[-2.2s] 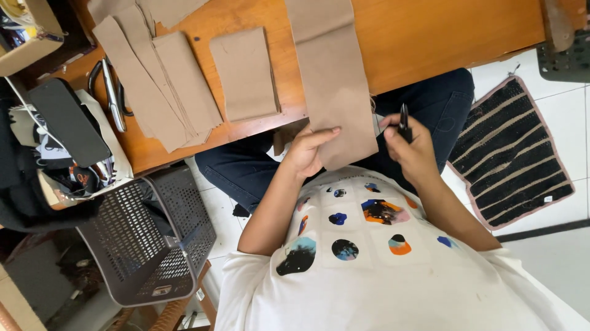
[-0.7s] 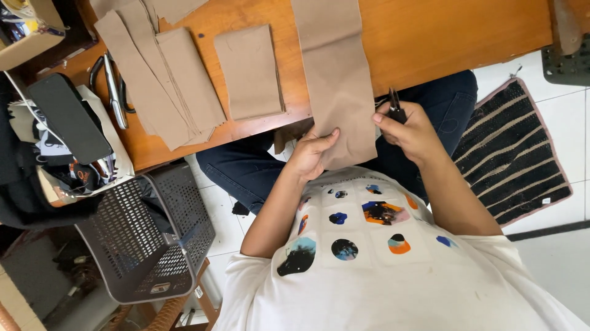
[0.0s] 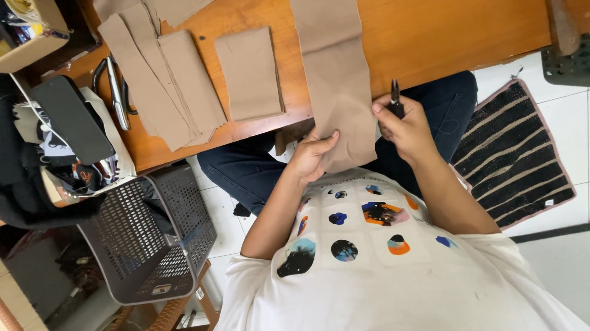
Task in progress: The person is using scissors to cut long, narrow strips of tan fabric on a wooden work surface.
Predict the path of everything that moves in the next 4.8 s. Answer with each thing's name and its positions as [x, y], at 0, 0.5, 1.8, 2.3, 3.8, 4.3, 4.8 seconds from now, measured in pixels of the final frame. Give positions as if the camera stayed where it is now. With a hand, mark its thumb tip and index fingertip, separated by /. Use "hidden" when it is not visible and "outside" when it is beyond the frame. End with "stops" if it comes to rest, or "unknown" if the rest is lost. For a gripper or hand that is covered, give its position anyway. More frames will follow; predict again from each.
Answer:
black thread snips: [395, 100] [399, 130] [390, 154] [386, 154] [380, 152] [381, 150] [381, 146]
left hand: [335, 130]/[337, 113] [333, 129]/[334, 113] [363, 127]/[353, 107] [373, 128]/[359, 107] [374, 126]/[358, 110] [379, 132]/[364, 115] [375, 131]/[361, 115]
right hand: [374, 103]/[374, 106] [409, 114]/[387, 136] [397, 142]/[379, 155] [391, 140]/[373, 158] [386, 130]/[373, 154] stops

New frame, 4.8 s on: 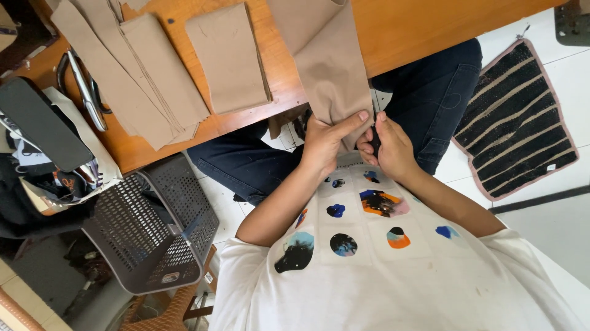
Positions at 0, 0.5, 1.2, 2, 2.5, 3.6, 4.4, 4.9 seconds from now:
black thread snips: [377, 131] [390, 114] [408, 86] [392, 102] [399, 90] [395, 146] [391, 144] [389, 143]
left hand: [370, 117]/[354, 98] [375, 116]/[355, 95] [349, 109]/[341, 99] [338, 108]/[336, 110] [336, 110]/[335, 114] [348, 116]/[349, 105] [356, 119]/[356, 101] [357, 121]/[358, 103]
right hand: [383, 111]/[368, 138] [397, 102]/[375, 117] [390, 84]/[384, 90] [380, 105]/[374, 113] [394, 96]/[382, 110] [396, 127]/[384, 155] [394, 123]/[383, 154] [393, 122]/[383, 153]

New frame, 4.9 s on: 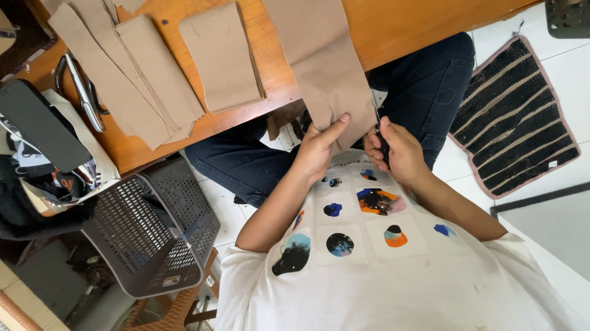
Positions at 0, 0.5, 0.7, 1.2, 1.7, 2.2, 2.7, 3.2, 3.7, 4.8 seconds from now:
long tan fabric strip: [323, 57] [322, 58] [321, 57] [322, 59] [317, 58] [294, 56] [294, 41] [305, 37] [306, 30] outside
black thread snips: [382, 137] [380, 136] [380, 135] [379, 136] [373, 124] [381, 123] [437, 63] [380, 100] [350, 116] [478, 31]
left hand: [349, 115]/[350, 98] [347, 114]/[346, 96] [346, 113]/[344, 96] [343, 113]/[341, 99] [311, 99]/[324, 90] [279, 67]/[306, 56] [288, 76]/[316, 72] [289, 76]/[318, 73] [253, 10]/[317, 7] outside
right hand: [384, 115]/[376, 146] [381, 115]/[376, 147] [381, 115]/[376, 147] [380, 115]/[376, 147] [356, 139]/[361, 137] [356, 128]/[361, 122] [413, 53]/[394, 62] [366, 106]/[358, 86] [327, 124]/[346, 127] [452, 26]/[440, 37]

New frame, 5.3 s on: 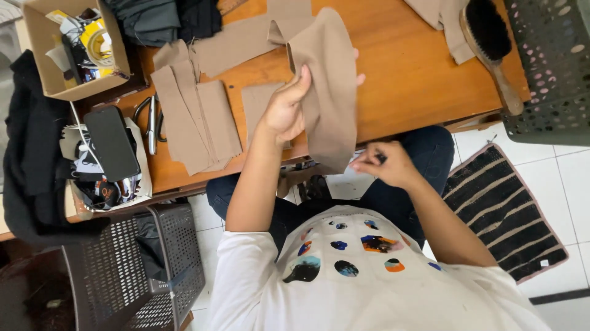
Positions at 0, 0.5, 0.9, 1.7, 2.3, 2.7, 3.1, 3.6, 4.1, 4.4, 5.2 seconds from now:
long tan fabric strip: [327, 78] [346, 87] [338, 82] [316, 86] [305, 90] [317, 87] [327, 90] [318, 85] [328, 92] [323, 92] [322, 96]
black thread snips: [379, 157] [431, 64] [440, 89] [394, 169] [396, 170] [427, 150] [374, 147] [405, 154] [409, 122] [416, 123] [419, 121]
left hand: [312, 63]/[337, 51] [324, 120]/[329, 130] [319, 81]/[333, 77] [257, 11]/[290, 6] [270, 65]/[299, 48] [283, 77]/[328, 65] [284, 64]/[325, 68] [280, 62]/[314, 57] [303, 87]/[334, 86] [296, 87]/[328, 84] [297, 91]/[332, 85]
right hand: [353, 166]/[377, 166] [379, 78]/[415, 86] [393, 95]/[424, 107] [361, 175]/[390, 179] [370, 170]/[392, 178] [406, 137]/[413, 154] [339, 161]/[373, 158] [373, 160]/[400, 163] [358, 129]/[395, 137] [371, 123]/[399, 137] [375, 116]/[401, 136]

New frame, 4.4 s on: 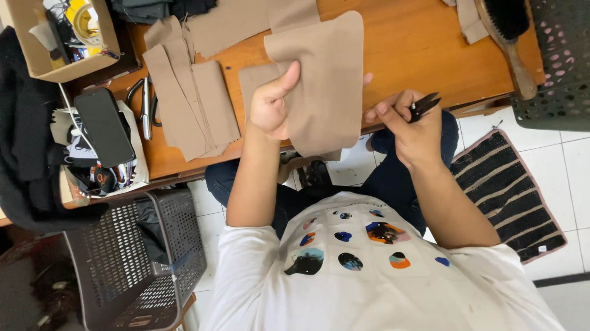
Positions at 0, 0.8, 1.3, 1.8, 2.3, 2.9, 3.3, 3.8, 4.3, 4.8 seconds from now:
long tan fabric strip: [323, 74] [322, 78] [316, 80] [303, 93] [277, 107] [283, 131] [299, 120] [304, 120] [303, 122] [295, 141]
black thread snips: [422, 107] [425, 105] [443, 109] [545, 102] [510, 129] [554, 168] [533, 151] [392, 148] [405, 132] [522, 114]
left hand: [293, 68]/[328, 64] [295, 72]/[333, 66] [292, 76]/[327, 72] [273, 93]/[322, 69] [236, 124]/[274, 97] [240, 183]/[278, 162] [272, 135]/[310, 104] [275, 133]/[302, 121] [274, 133]/[303, 124] [266, 168]/[304, 136]
right hand: [374, 107]/[404, 122] [379, 99]/[405, 121] [393, 102]/[425, 126] [518, 71]/[522, 102] [502, 112]/[514, 120] [583, 175]/[575, 164] [526, 135]/[519, 141] [353, 166]/[389, 166] [360, 142]/[397, 149] [494, 95]/[512, 117]

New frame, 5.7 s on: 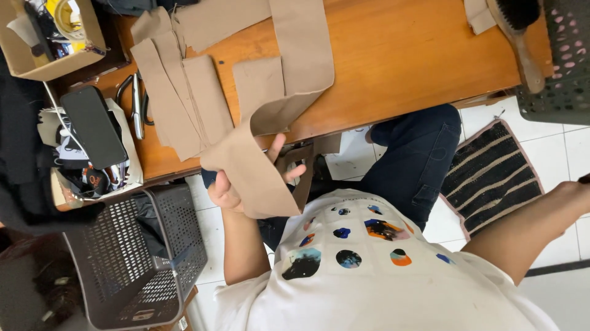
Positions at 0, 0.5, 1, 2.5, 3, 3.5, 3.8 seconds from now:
long tan fabric strip: [258, 138] [294, 111] [296, 104] [265, 119] [281, 120] [301, 120] [302, 123]
black thread snips: [584, 179] [383, 169] [395, 160] hidden [548, 146] [397, 166] [457, 142]
left hand: [221, 174]/[238, 164] [257, 109]/[310, 83] [254, 97]/[295, 92] [224, 142]/[254, 99] [245, 137]/[275, 93] [260, 118]/[300, 106] [261, 140]/[294, 118]
right hand: [589, 148]/[584, 144] [354, 187]/[384, 177] [355, 168]/[392, 172] unknown

